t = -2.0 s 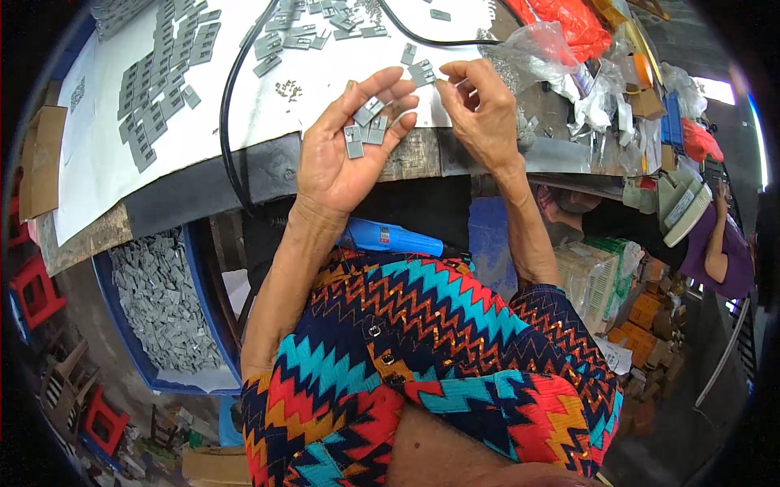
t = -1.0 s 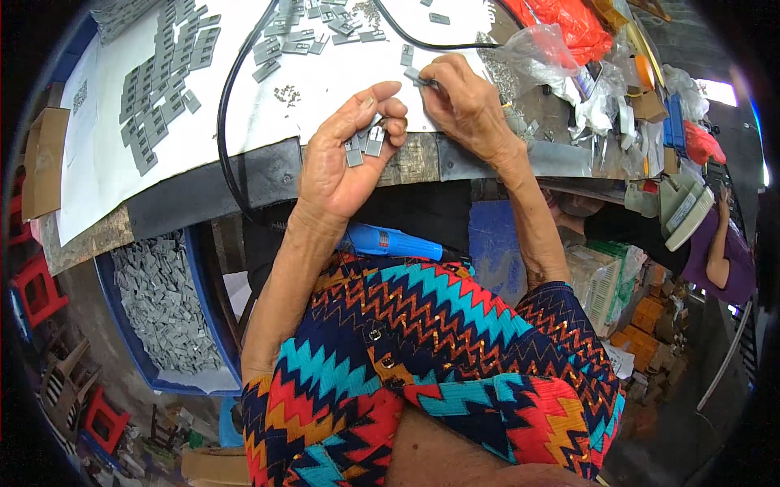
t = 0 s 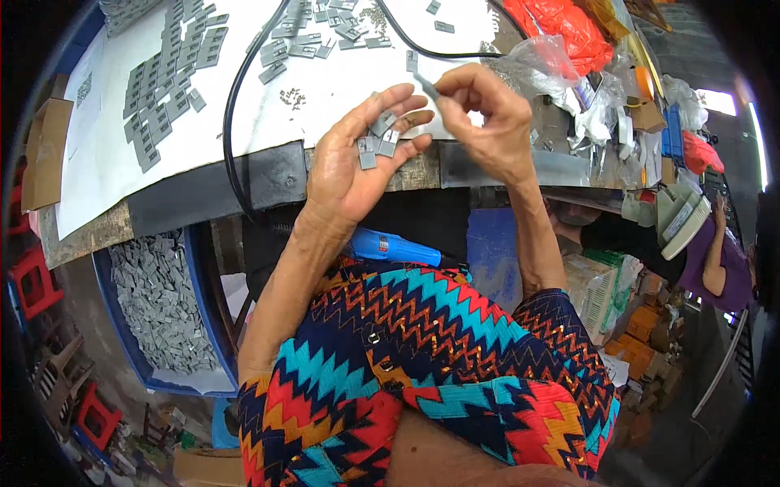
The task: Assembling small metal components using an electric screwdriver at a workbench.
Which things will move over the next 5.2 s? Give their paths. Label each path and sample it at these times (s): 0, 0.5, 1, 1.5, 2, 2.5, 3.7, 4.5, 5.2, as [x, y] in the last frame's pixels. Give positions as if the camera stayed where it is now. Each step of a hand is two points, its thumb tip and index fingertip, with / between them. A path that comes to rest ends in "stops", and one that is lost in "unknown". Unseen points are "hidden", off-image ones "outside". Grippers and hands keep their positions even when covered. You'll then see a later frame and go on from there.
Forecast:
handful of gray metal plates: [378, 139] [371, 145] [373, 145] [372, 142] [367, 147] [368, 145] [367, 146] [354, 141] [355, 137]
left hand: [373, 97]/[406, 91] [366, 102]/[402, 102] [369, 103]/[403, 100] [366, 102]/[401, 99] [367, 108]/[399, 105] [366, 106]/[400, 106] [366, 108]/[400, 104] [344, 104]/[382, 100] [342, 98]/[381, 95]
right hand: [440, 104]/[438, 90] [416, 73]/[413, 52] [418, 79]/[425, 54] [400, 65]/[397, 49] [381, 53]/[378, 38] [379, 47]/[376, 35] [400, 17]/[401, 15] [359, 40]/[359, 26] [372, 48]/[369, 36]

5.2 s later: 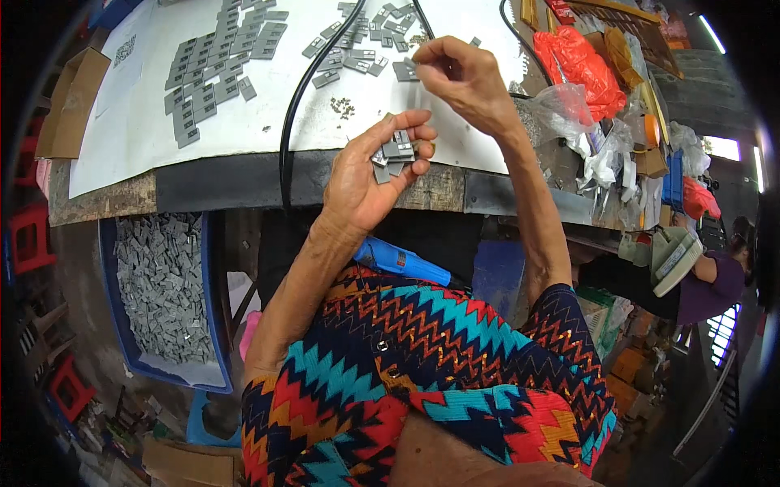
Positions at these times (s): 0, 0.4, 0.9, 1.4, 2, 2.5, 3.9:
left hand: [388, 116]/[422, 119] [385, 117]/[422, 119] [390, 120]/[423, 124] [391, 120]/[424, 127] [388, 121]/[422, 126] [371, 109]/[413, 114] [373, 117]/[412, 123]
right hand: [419, 75]/[417, 62] [427, 76]/[424, 58] [417, 81]/[416, 63] [414, 86]/[417, 72] [418, 85]/[405, 64] [416, 100]/[399, 85] [407, 83]/[403, 70]

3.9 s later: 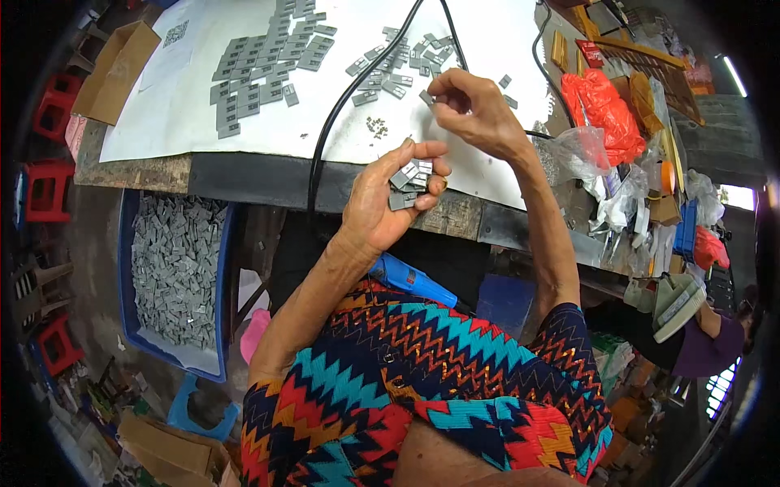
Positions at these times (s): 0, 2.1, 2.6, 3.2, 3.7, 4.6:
handful of gray metal plates: [409, 183] [414, 180] [413, 193] [262, 264] [168, 273] hidden
left hand: [406, 139]/[441, 150] [398, 138]/[421, 140] [405, 150]/[442, 165] [232, 225]/[275, 228] [148, 257]/[165, 242] [336, 430]/[355, 412]
right hand: [440, 111]/[438, 98] [444, 159]/[438, 143] [466, 154]/[467, 152] [480, 197]/[477, 193] [462, 209]/[458, 207] [451, 90]/[444, 85]

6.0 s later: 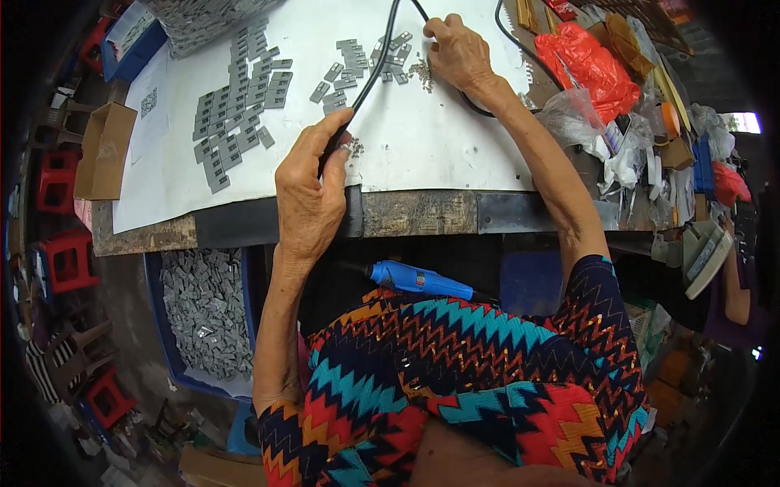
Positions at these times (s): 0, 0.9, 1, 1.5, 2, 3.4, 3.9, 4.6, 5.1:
black power cable: [355, 107] [396, 125] [395, 125] [397, 124] [391, 122] [327, 133] stops
left hand: [342, 152]/[344, 112] [372, 180]/[391, 148] [374, 180]/[392, 150] [379, 182]/[394, 154] [383, 179]/[385, 134] [333, 124]/[326, 121] [333, 126]/[326, 125] [332, 97]/[332, 92] [329, 97]/[336, 82]
right hand: [435, 43]/[430, 29] [403, 73]/[396, 31] [404, 79]/[398, 30] [409, 79]/[393, 31] [382, 83]/[370, 46] [395, 77]/[388, 54] [377, 82]/[389, 71] [382, 84]/[380, 60] [387, 84]/[387, 66]

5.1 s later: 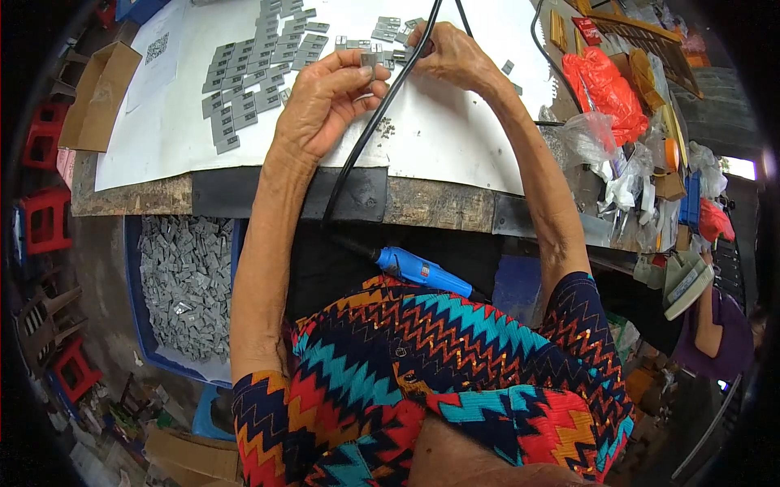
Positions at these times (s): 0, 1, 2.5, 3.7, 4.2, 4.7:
handful of gray metal plates: [370, 66] [360, 76] [341, 66] [349, 79] [338, 72] [322, 95]
left hand: [364, 71]/[371, 57] [342, 50]/[383, 62] [344, 72]/[329, 64] [358, 85]/[338, 77] [339, 65]/[333, 76] [324, 70]/[344, 74]
right hand: [415, 70]/[417, 51] [370, 70]/[381, 68] [382, 85]/[382, 70] [370, 87]/[371, 63] [366, 90]/[372, 65] [376, 85]/[375, 68]

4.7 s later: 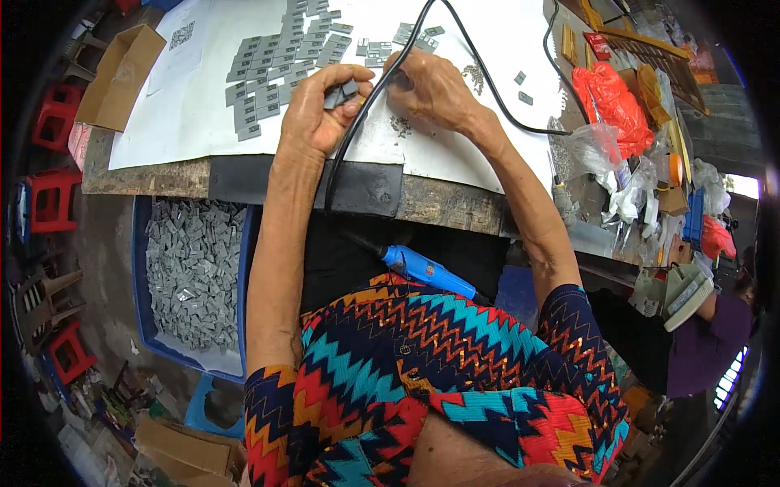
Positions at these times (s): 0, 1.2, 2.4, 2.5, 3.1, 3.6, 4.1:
blue electric screwdriver: [429, 272] [429, 272] [422, 265] [417, 262] [413, 248] [539, 235] [650, 245]
black power cable: [366, 105] [445, 131] [378, 72] [372, 74] [375, 77] [580, 214] [633, 135]
handful of gray metal plates: [340, 94] [198, 162] hidden hidden hidden hidden hidden
pile of tiny screws: [473, 77] [473, 77] [473, 77] [473, 77] [473, 77] [466, 69] [460, 63]
left hand: [343, 70]/[362, 75] [170, 135]/[199, 130] [310, 215]/[304, 202] [325, 215]/[313, 203] [333, 180]/[322, 164] [621, 97]/[607, 62] [503, 121]/[489, 69]
right hand: [391, 88]/[391, 71] [533, 79]/[511, 78] [438, 285]/[434, 259] [432, 285]/[430, 256] [414, 266]/[421, 240] [511, 227]/[518, 201] [671, 244]/[669, 200]

